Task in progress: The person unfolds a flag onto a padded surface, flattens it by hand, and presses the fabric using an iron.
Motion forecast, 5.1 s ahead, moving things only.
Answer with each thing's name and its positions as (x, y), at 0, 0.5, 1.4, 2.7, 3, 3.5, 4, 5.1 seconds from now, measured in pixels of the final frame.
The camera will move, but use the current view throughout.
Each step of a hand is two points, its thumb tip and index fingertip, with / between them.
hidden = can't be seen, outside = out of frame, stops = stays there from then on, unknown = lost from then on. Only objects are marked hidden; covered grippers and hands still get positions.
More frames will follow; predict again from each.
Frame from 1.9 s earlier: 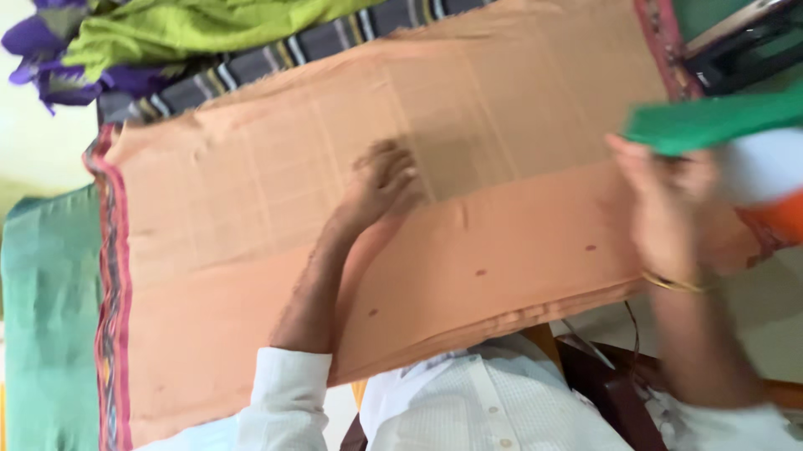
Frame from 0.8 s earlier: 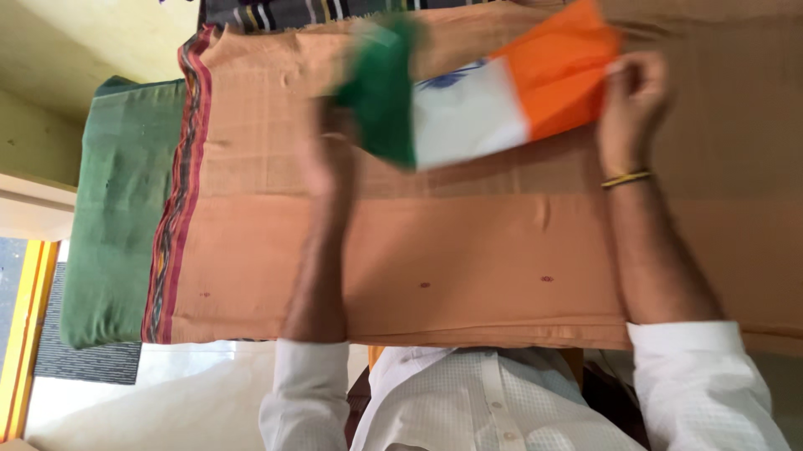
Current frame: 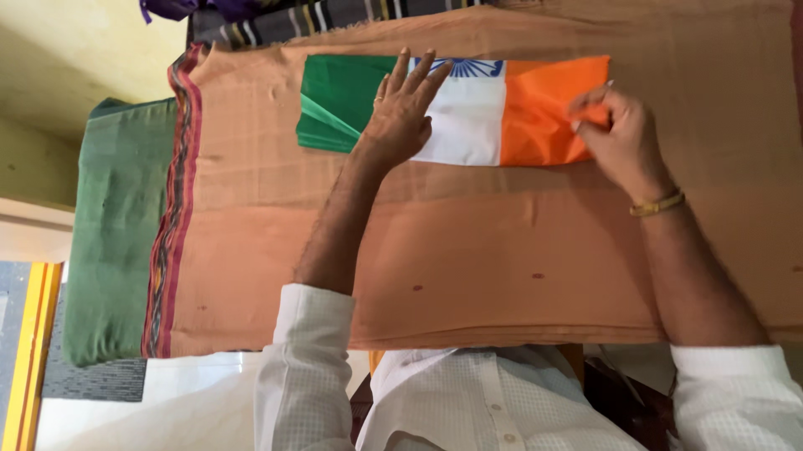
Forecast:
Indian tricolour flag: (462, 110) (456, 147) (446, 163) (300, 196) (328, 159) (312, 147) (373, 154) (443, 152)
left hand: (424, 120)/(445, 66) (369, 236)/(368, 234) (416, 229)/(383, 213) (201, 239)/(186, 249) (223, 181)/(217, 181) (185, 162)/(180, 164) (245, 178)/(229, 170) (377, 171)/(359, 133)
right hand: (579, 127)/(585, 106) (600, 217)/(596, 220) (438, 234)/(447, 228) (541, 106)/(545, 55) (623, 59)/(605, 19) (461, 137)/(482, 82) (577, 150)/(579, 113) (625, 60)/(629, 31)

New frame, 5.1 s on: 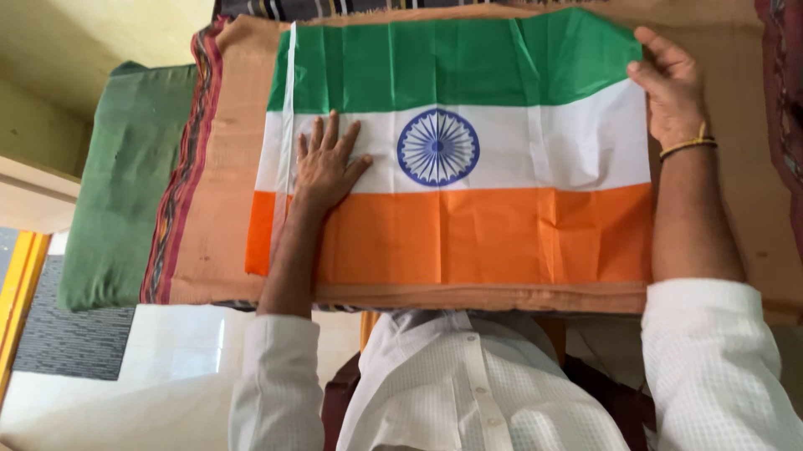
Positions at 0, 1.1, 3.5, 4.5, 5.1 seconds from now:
Indian tricolour flag: (442, 148) (454, 143) (429, 165) (438, 154) (449, 160)
left hand: (375, 164)/(360, 124) (324, 78)/(303, 44) outside (423, 118)/(415, 78) (371, 114)/(364, 78)
right hand: (633, 69)/(639, 39) (565, 53)/(600, 11) outside (508, 98)/(531, 59) (527, 112)/(554, 70)

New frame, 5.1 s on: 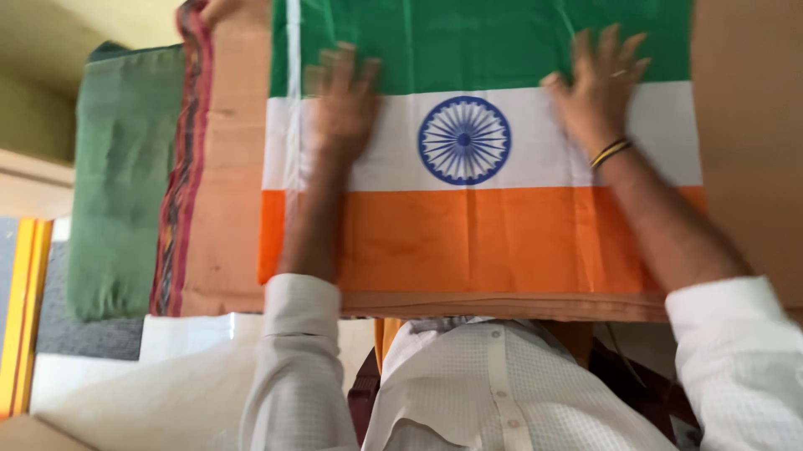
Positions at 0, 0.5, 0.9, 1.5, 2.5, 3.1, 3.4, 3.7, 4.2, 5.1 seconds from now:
Indian tricolour flag: (465, 140) (462, 146) (460, 133) (458, 149) (437, 276) (436, 53) (458, 66) (463, 55) (466, 55) (465, 75)
left hand: (382, 95)/(374, 58) (322, 133)/(303, 96) (433, 213)/(423, 168) (328, 253)/(287, 217) (64, 120)/(20, 61) (331, 11)/outside (351, 31)/outside (338, 10)/outside (315, 139)/(278, 110) (295, 168)/(277, 143)
right hand: (544, 86)/(573, 40) (632, 129)/(685, 84) (515, 254)/(524, 203) (661, 276)/(709, 230) outside outside outside outside (639, 123)/(683, 77) (684, 165)/(690, 133)

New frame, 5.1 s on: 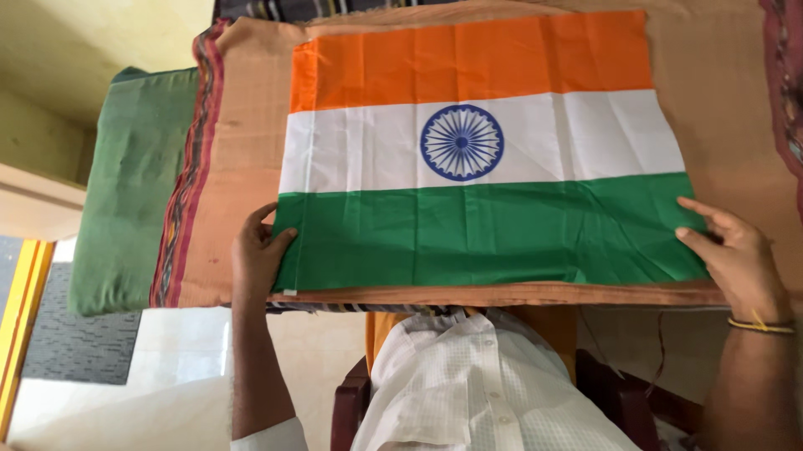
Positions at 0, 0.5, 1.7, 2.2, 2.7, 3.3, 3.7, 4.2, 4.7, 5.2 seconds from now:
black and chrome electric iron: outside outside outside outside outside outside outside outside (658, 86) (404, 111)
left hand: (293, 231)/(276, 204) (289, 231)/(260, 193) (357, 191)/(354, 141) (310, 59)/(290, 61) (324, 42)/(314, 38) (350, 67)/(318, 37) (353, 68)/(317, 36) (347, 66)/(325, 50) (308, 65)/(300, 65) (305, 95)/(283, 71)
right hand: (680, 233)/(684, 202) (709, 219)/(726, 194) (418, 174)/(410, 149) (394, 169)/(389, 135) (384, 165)/(384, 118) (588, 33)/outside (649, 53)/(677, 35) outside (690, 85)/(710, 54) (420, 118)/(405, 73)

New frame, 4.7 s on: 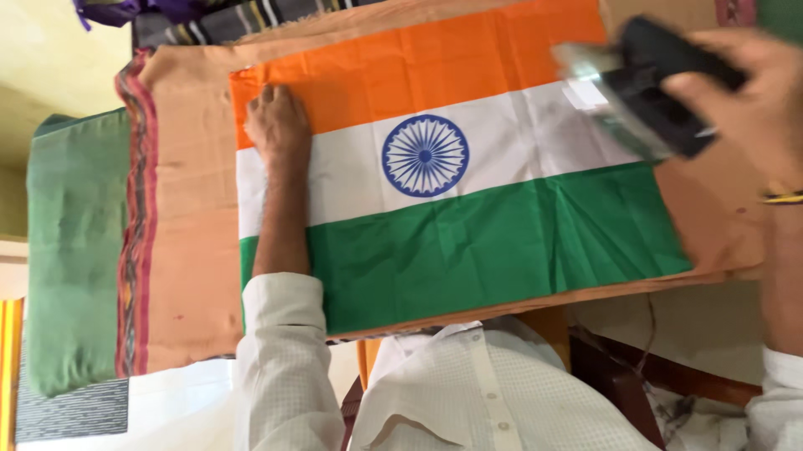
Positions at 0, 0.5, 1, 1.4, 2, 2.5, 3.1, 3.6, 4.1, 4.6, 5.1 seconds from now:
Indian tricolour flag: (427, 157) (427, 157) (427, 157) (427, 157) (427, 157) (427, 157) (427, 157) (427, 157) (456, 153) (448, 146) (457, 169)
black and chrome electric iron: (642, 90) (392, 139) (343, 105) (298, 87) (262, 90) (270, 128) (299, 129) (261, 100) stops
left hand: (292, 100)/(284, 101) (292, 130)/(268, 108) (279, 133)/(244, 119) (272, 138)/(234, 120) (265, 147)/(221, 125) (239, 112)/(214, 98) (301, 118)/(281, 109) (244, 96)/(253, 74) (281, 207)/(253, 209) (278, 224)/(265, 238) (281, 247)/(266, 258)
right hand: (675, 88)/(690, 56) (410, 145)/(391, 103) (362, 93)/(341, 63) (317, 79)/(294, 52) (279, 79)/(252, 51) (278, 111)/(267, 99) (406, 118)/(400, 97) (403, 128)/(395, 98) (569, 146)/(582, 114) (654, 177)/(673, 149) (675, 205)/(701, 165)

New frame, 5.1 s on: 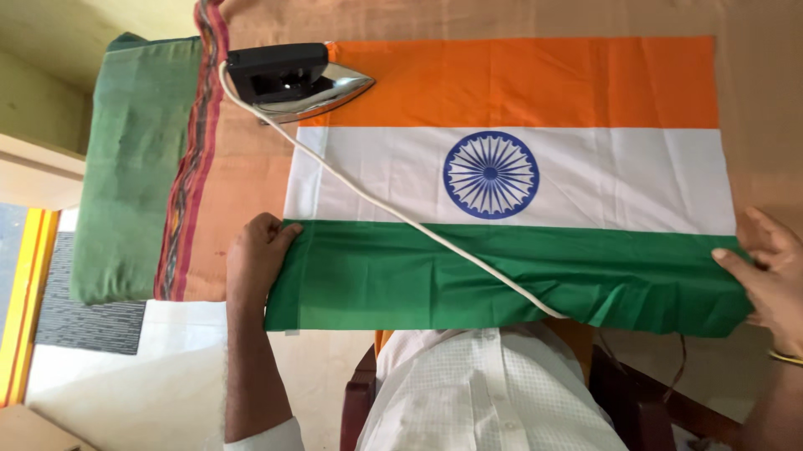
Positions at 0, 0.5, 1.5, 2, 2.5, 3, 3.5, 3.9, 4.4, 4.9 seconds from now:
Indian tricolour flag: (491, 175) (471, 168) stops
black and chrome electric iron: (295, 84) (310, 94) (316, 50) (354, 57) (380, 47) (396, 73) (381, 61) (397, 69) (457, 73) (482, 82)
left hand: (299, 227)/(282, 235) (313, 96)/(285, 47) (326, 32)/(296, 23) (369, 38)/(336, 26) (409, 26)/(373, 20) (333, 34)/(330, 38) (319, 75)/(315, 48) (320, 76)/(314, 51) (339, 72)/(324, 42) (387, 64)/(360, 26)
right hand: (717, 254)/(756, 216) (561, 180)/(567, 137) (557, 153)/(582, 106) (557, 149)/(581, 100) (503, 115)/(519, 69) (452, 108)/(461, 71) (351, 56)/(388, 1) (391, 56)/(392, 16) (462, 58)/(464, 18) (488, 62)/(490, 22)

